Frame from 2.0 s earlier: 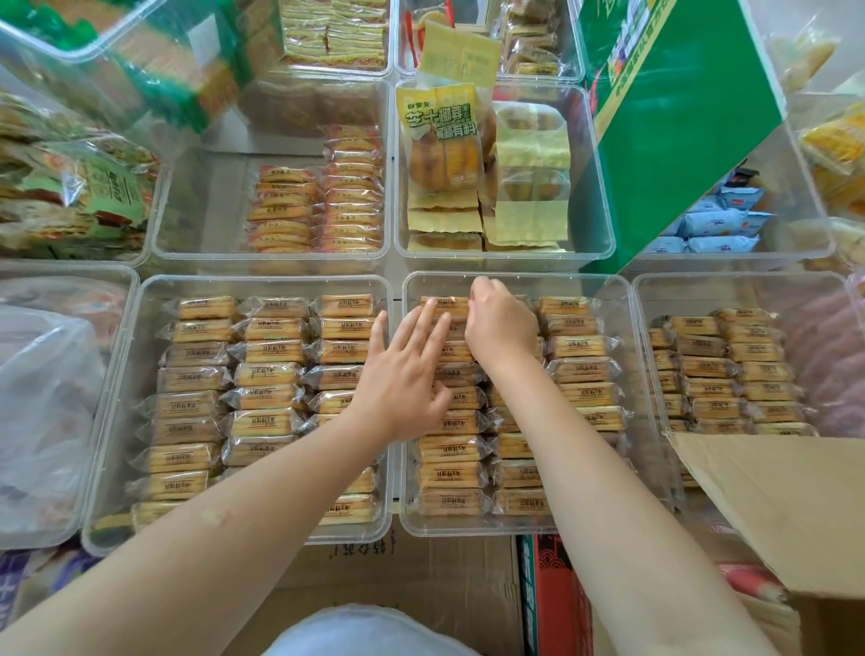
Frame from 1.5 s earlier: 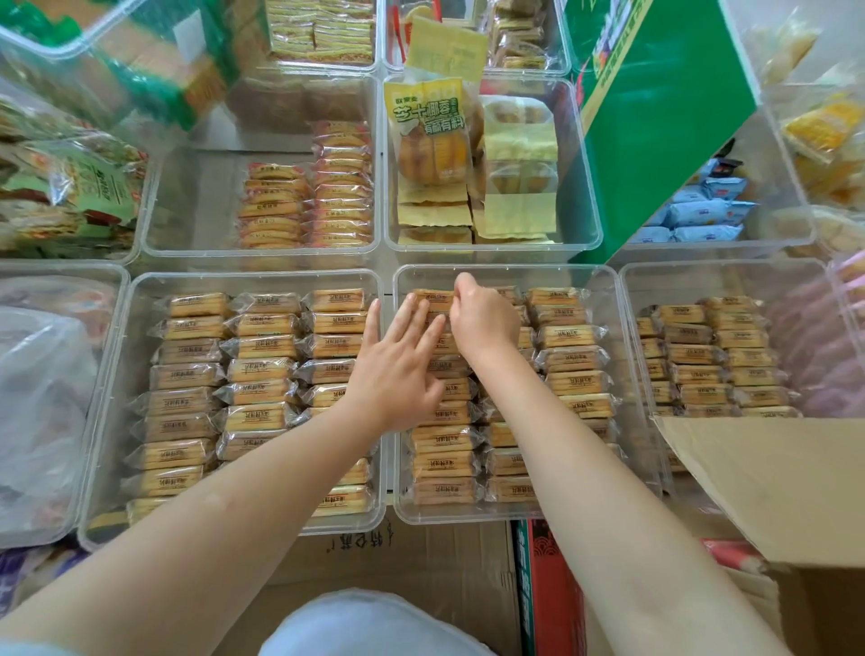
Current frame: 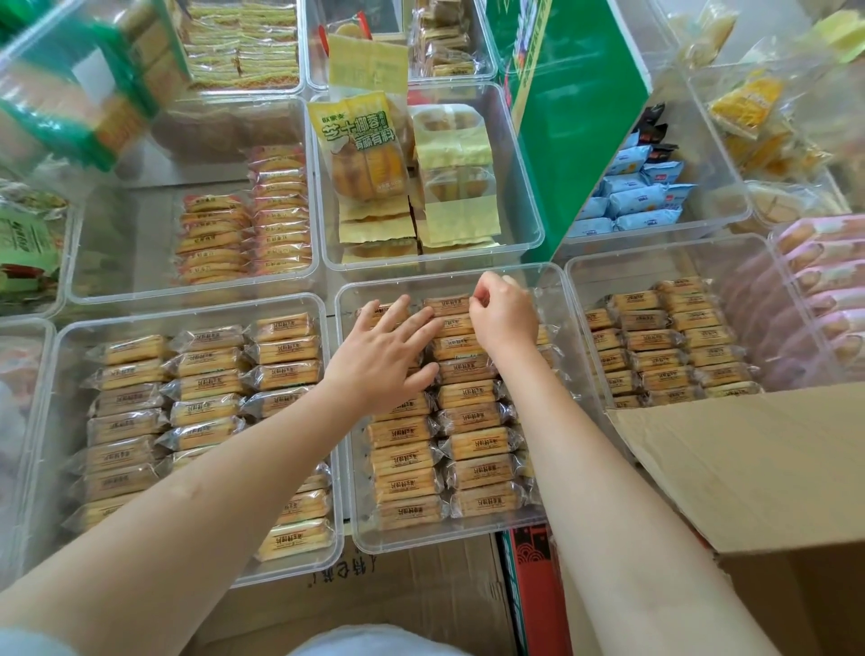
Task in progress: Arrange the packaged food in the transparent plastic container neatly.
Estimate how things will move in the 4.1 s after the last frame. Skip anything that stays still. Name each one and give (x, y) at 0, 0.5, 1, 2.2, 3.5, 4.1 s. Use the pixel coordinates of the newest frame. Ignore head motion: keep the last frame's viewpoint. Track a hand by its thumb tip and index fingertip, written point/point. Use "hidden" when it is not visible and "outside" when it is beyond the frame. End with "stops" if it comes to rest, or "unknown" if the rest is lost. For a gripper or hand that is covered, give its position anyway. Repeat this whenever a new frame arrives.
left hand: (438, 360)/(440, 312) (439, 362)/(438, 313) (444, 375)/(438, 326) (449, 396)/(437, 341) (445, 434)/(448, 381) (445, 432)/(433, 393)
right hand: (480, 291)/(479, 299) (489, 291)/(482, 287) (500, 331)/(495, 329) (484, 335)/(484, 341) (497, 367)/(499, 370) (485, 381)/(496, 377)

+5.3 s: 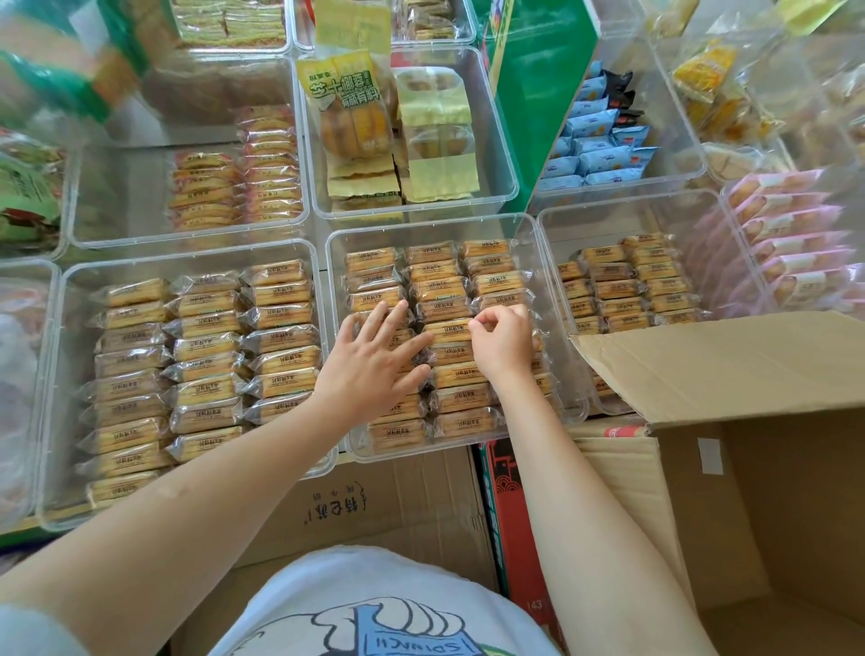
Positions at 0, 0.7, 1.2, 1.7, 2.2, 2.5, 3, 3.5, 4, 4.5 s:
left hand: (432, 363)/(432, 324) (431, 363)/(432, 322) (431, 391)/(436, 350) (432, 391)/(442, 341) (435, 388)/(437, 346) (435, 385)/(438, 343) (435, 391)/(439, 346) (434, 408)/(443, 372) (449, 406)/(443, 377) (448, 411)/(449, 371)
right hand: (476, 320)/(474, 326) (467, 317)/(475, 316) (468, 345)/(483, 333) (490, 333)/(486, 339) (484, 339)/(485, 340) (484, 339)/(484, 339) (489, 364)/(490, 361) (493, 362)/(493, 369) (485, 361)/(489, 365) (483, 365)/(487, 365)

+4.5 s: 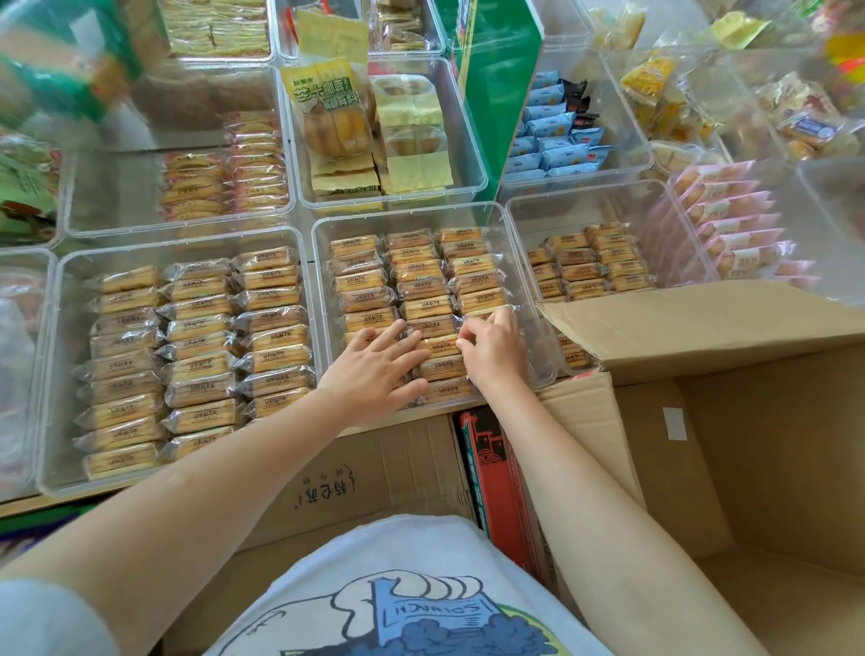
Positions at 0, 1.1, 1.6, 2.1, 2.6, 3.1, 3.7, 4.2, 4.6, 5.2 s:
left hand: (429, 377)/(430, 344) (448, 405)/(438, 355) (431, 413)/(430, 366) (436, 412)/(440, 380) (473, 408)/(470, 364) (484, 407)/(492, 367) (489, 406)/(476, 381) (490, 402)/(489, 375) (494, 401)/(490, 372) (495, 387)/(489, 335)
right hand: (461, 338)/(464, 338) (474, 356)/(475, 352) (462, 377)/(479, 374) (471, 371)/(482, 369) (470, 306)/(473, 305) (516, 375)/(509, 376) (516, 380)/(529, 359) (516, 380)/(525, 359) (512, 368)/(531, 363) (509, 291)/(506, 294)

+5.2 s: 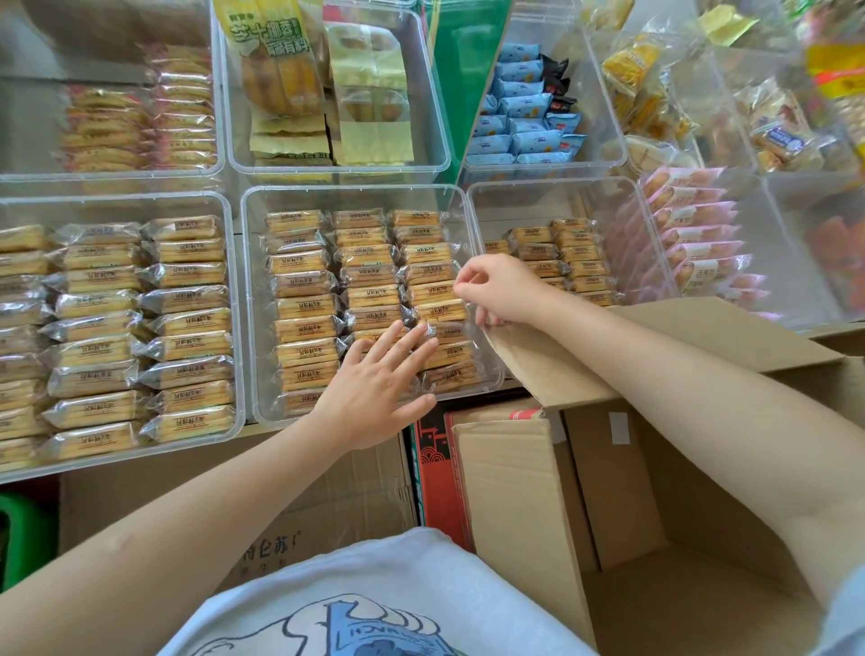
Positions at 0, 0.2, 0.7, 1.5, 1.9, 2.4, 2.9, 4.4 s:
right hand: (460, 287)/(457, 290) (446, 311)/(458, 309) (423, 299)/(466, 305) (442, 325)/(456, 322) (440, 328)/(452, 323) (458, 327)/(462, 317) (467, 319)/(467, 314) (469, 309)/(463, 306)

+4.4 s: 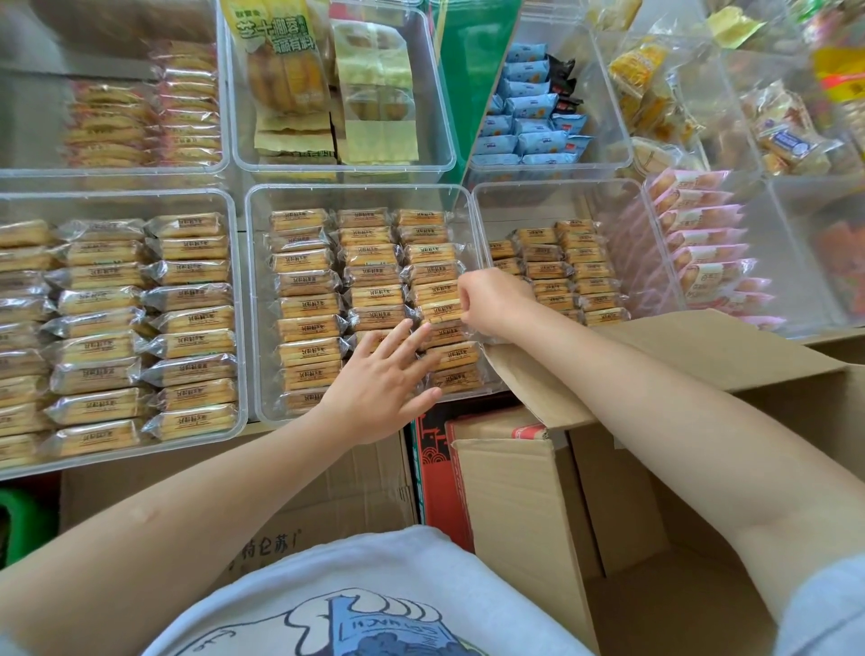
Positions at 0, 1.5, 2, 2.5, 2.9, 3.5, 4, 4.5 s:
left hand: (442, 386)/(442, 346) (435, 386)/(424, 365) (440, 384)/(439, 350) (438, 372)/(437, 326) (438, 364)/(430, 320) (441, 359)/(438, 317) (441, 370)/(450, 346) (441, 379)/(451, 362)
right hand: (472, 311)/(467, 307) (451, 328)/(462, 318) (462, 320)/(479, 296) (467, 295)/(484, 255) (436, 304)/(470, 307) (453, 309)/(474, 299) (463, 304)/(469, 303) (466, 302)/(460, 293)

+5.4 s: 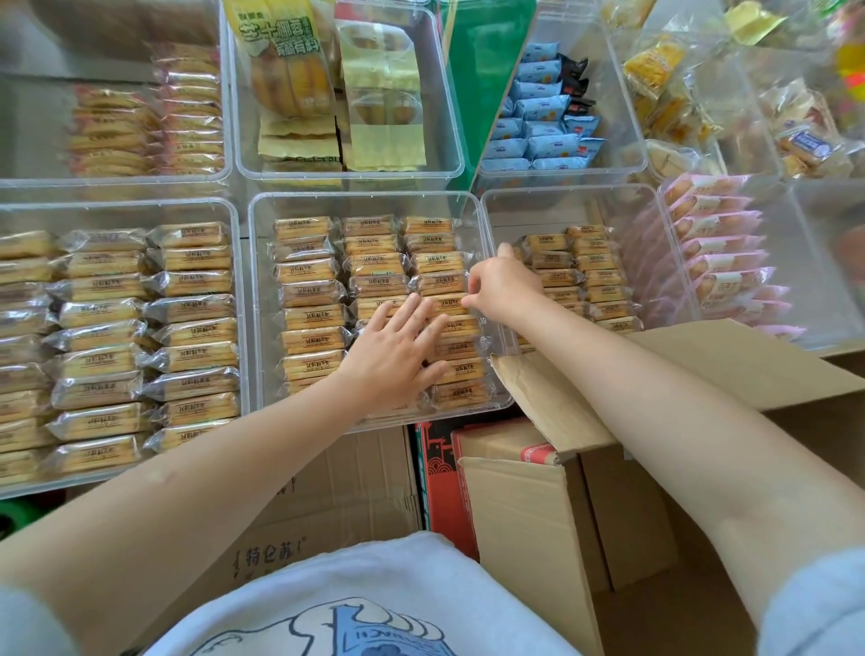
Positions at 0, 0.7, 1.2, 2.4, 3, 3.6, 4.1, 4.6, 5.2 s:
left hand: (451, 359)/(447, 310) (442, 332)/(434, 286) (452, 334)/(454, 295) (446, 303)/(438, 251) (446, 283)/(428, 231) (443, 286)/(434, 237) (444, 287)/(435, 239) (431, 362)/(432, 331) (453, 388)/(443, 344)
right hand: (462, 298)/(473, 299) (466, 281)/(471, 280) (457, 255)/(464, 247) (463, 223)/(465, 219) (473, 226)/(467, 221) (467, 214)/(471, 209) (463, 221)/(465, 222) (461, 252)/(463, 237) (478, 335)/(484, 334)

